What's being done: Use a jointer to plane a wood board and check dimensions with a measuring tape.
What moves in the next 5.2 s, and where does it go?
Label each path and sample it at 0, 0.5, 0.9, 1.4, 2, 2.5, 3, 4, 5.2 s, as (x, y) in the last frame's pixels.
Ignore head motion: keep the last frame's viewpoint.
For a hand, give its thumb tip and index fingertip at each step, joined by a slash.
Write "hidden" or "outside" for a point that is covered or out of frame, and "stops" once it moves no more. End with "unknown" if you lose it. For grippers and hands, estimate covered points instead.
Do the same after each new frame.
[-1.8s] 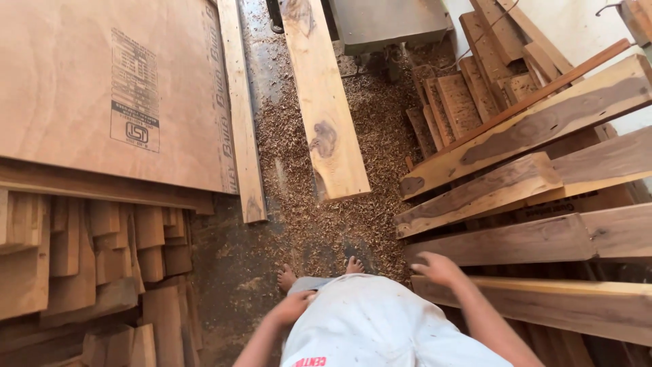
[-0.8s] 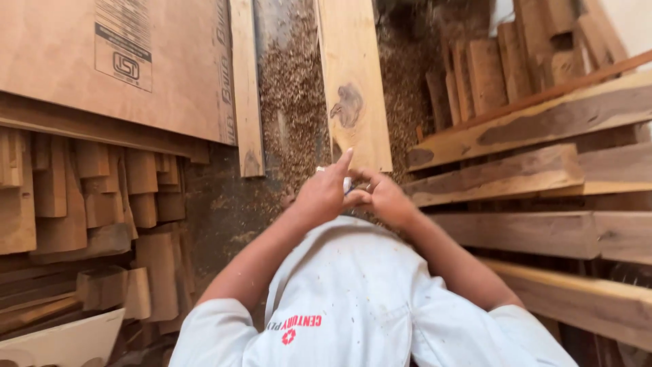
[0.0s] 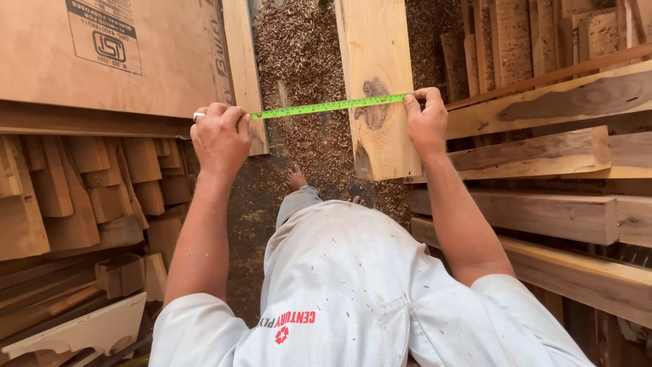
long knotty wooden board: (378, 76) (388, 41) outside outside outside outside outside outside outside
measuring tape with green blade: (314, 108) (305, 94) (238, 48) outside outside outside outside outside outside
left hand: (247, 115)/(242, 116) (235, 119)/(233, 118) (177, 90)/(177, 90) outside outside outside outside outside outside
right hand: (407, 95)/(413, 97) (423, 170)/(424, 154) (500, 154)/(496, 145) outside outside outside outside outside outside

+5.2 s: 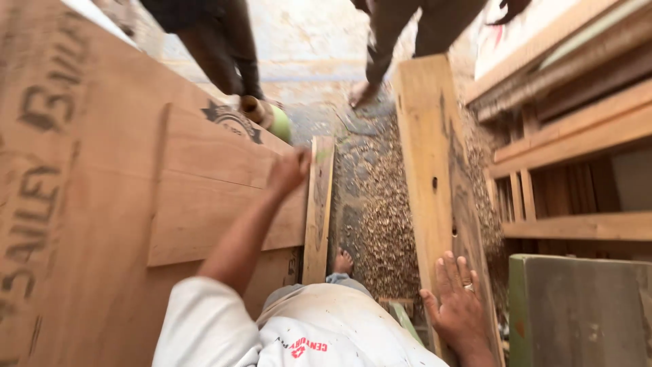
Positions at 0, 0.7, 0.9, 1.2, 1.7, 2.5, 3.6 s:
long knotty wooden board: (446, 209) outside outside outside outside outside outside
left hand: (307, 156)/(307, 154) outside outside outside outside outside outside
right hand: (424, 292)/(441, 259) outside outside outside outside outside outside

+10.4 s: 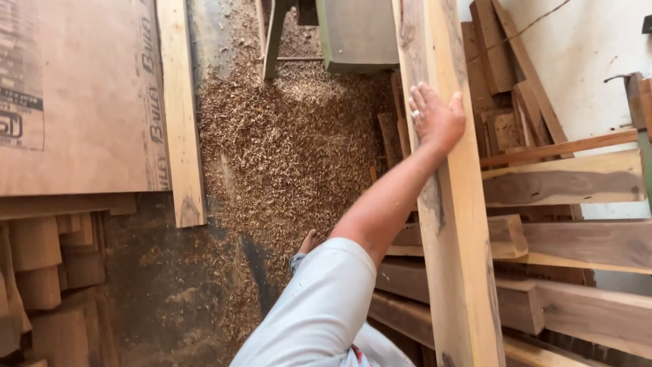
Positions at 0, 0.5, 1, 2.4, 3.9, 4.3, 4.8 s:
long knotty wooden board: (448, 163) (437, 114) (416, 85) outside outside outside outside
left hand: (458, 95)/(417, 82) (447, 27)/(407, 20) (434, 109)/(401, 86) outside outside outside outside

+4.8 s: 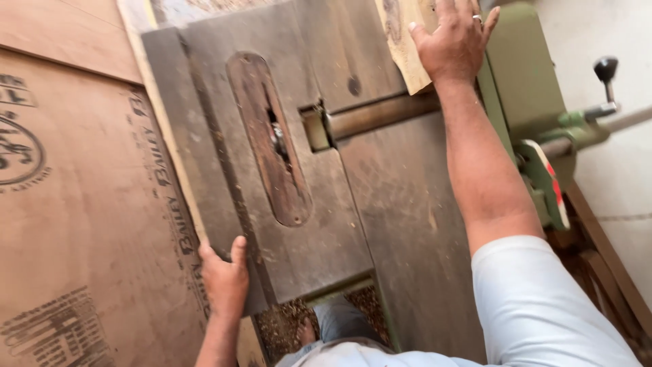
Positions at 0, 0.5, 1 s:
long knotty wooden board: (413, 25) outside (283, 89)
left hand: (243, 238)/(203, 235) (246, 228)/(211, 228) (248, 204)/(213, 199)
right hand: (413, 25)/outside (389, 9)/outside (292, 204)/(298, 162)

